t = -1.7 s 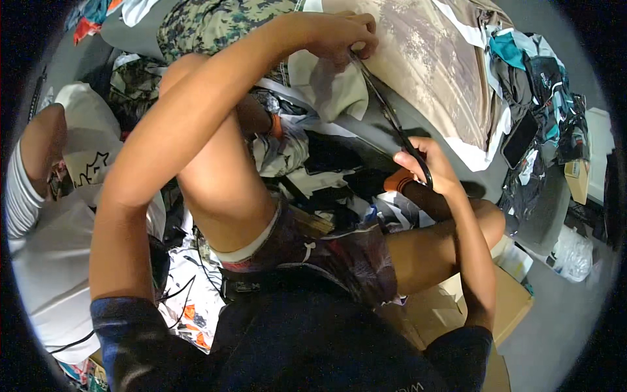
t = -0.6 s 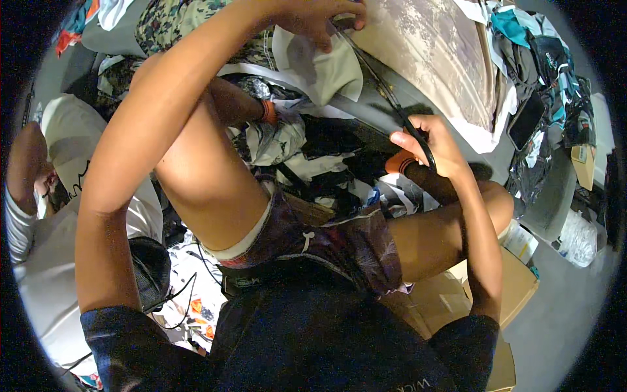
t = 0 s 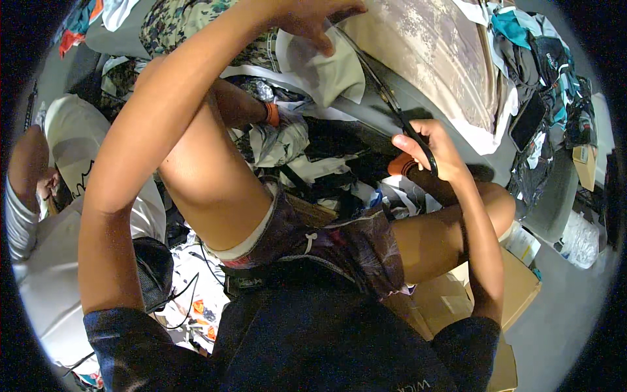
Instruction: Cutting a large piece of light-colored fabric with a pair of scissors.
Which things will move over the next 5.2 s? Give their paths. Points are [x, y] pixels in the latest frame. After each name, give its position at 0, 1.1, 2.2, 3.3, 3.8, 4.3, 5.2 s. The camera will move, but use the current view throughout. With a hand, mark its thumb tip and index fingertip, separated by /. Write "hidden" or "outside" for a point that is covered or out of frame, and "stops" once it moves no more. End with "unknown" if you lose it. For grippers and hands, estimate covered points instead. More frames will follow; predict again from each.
left hand: [330, 53]/[362, 16] [334, 56]/[367, 16] [334, 56]/[365, 16] [322, 48]/[354, 5] unknown

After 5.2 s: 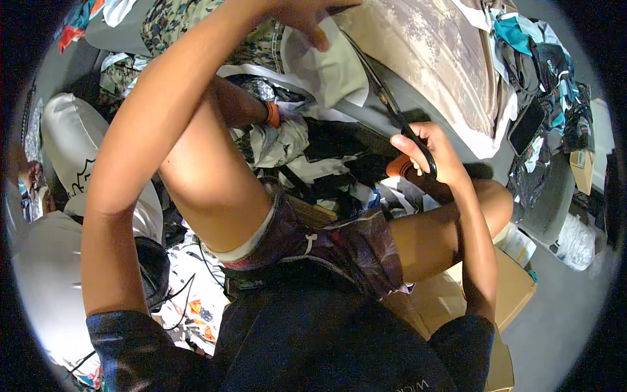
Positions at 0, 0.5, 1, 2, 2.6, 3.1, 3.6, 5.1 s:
large black-handled scissors: [394, 111] [391, 112] [387, 106] [383, 99] [385, 99] [385, 101] [385, 104] [372, 85]
large beige, white and camouflage printed fabric: hidden hidden [397, 23] [393, 23] [393, 23] [393, 22] [388, 14] [383, 7]
right hand: [395, 141]/[415, 159] [393, 142]/[411, 160] [389, 141]/[407, 157] [383, 129]/[405, 148] [386, 128]/[407, 148] [385, 130]/[406, 149] [390, 136]/[408, 157] [375, 112]/[393, 142]

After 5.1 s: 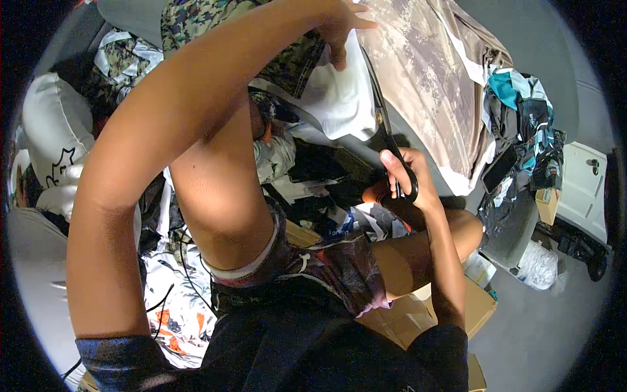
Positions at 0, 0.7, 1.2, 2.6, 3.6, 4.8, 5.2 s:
large black-handled scissors: [385, 127] [383, 131] [381, 135] [376, 116] [374, 123] [440, 143] [479, 182]
large beige, white and camouflage printed fabric: [404, 54] [403, 52] [403, 50] [399, 52] [400, 52] [405, 31] [434, 62]
right hand: [384, 153]/[394, 180] [381, 156]/[392, 182] [377, 162]/[384, 186] [369, 141]/[380, 168] [366, 145]/[378, 174] [432, 160]/[446, 171] [470, 188]/[469, 197]

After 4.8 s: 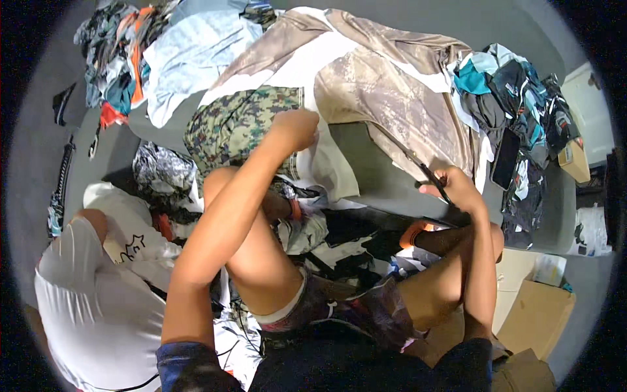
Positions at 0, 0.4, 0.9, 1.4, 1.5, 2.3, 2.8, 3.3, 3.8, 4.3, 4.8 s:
large black-handled scissors: [423, 169] [483, 184] [451, 141] [523, 139] [522, 130] [408, 205] [402, 199] [402, 194] [397, 185] stops
large beige, white and camouflage printed fabric: [353, 88] [379, 103] [367, 101] [365, 97] [367, 98] [354, 97] [366, 100] stops
left hand: [306, 137]/[300, 133] [369, 175]/[364, 176] [290, 103]/[279, 72] [308, 101]/[309, 70] [333, 112]/[339, 81] [352, 97]/[358, 75] [347, 151]/[371, 115] [341, 155]/[370, 113] [344, 158]/[371, 113] unknown
right hand: [421, 186]/[440, 191] [474, 194]/[479, 203] [460, 173]/[462, 168] [517, 156]/[519, 155] [516, 157]/[517, 155] [415, 232]/[426, 239] [405, 225]/[423, 232] [404, 217]/[422, 225] [404, 213]/[420, 220] [403, 213]/[423, 219] [402, 212]/[418, 221]

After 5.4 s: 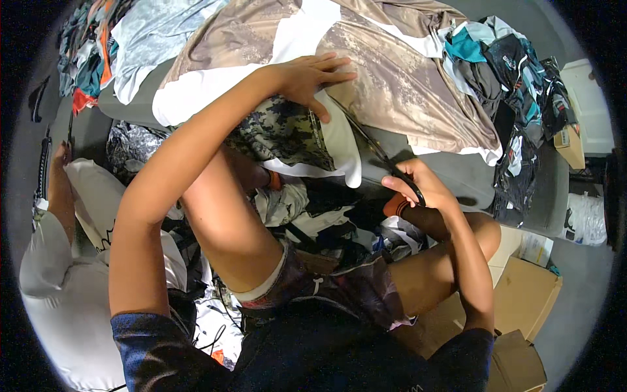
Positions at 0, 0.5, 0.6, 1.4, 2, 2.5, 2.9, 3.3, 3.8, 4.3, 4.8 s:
large black-handled scissors: [383, 157] [383, 157] [383, 157] [382, 160] [379, 164] [379, 160] [369, 145] [367, 144] stops
right hand: [387, 183]/[408, 194] [388, 184]/[410, 196] [387, 184]/[409, 197] [386, 186]/[405, 200] [383, 189]/[400, 203] [384, 188]/[400, 204] [373, 171]/[391, 191] [371, 169]/[391, 189] [371, 170]/[391, 190] [369, 172]/[390, 191] [367, 175]/[387, 193]

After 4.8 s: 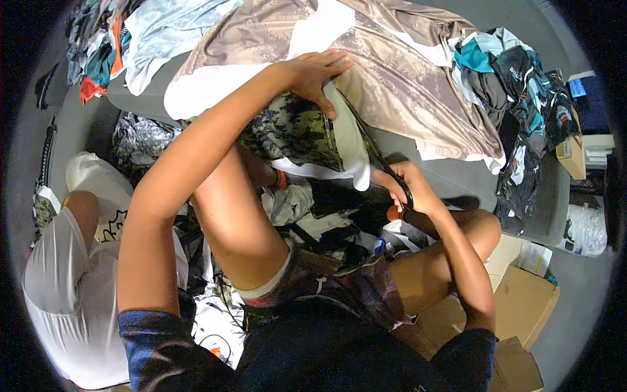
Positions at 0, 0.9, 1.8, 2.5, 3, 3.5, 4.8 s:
right hand: [376, 177]/[395, 196] [374, 178]/[395, 199] [378, 178]/[393, 200] [368, 166]/[385, 192] [376, 165]/[387, 189] [372, 174]/[377, 189] [366, 164]/[385, 190]

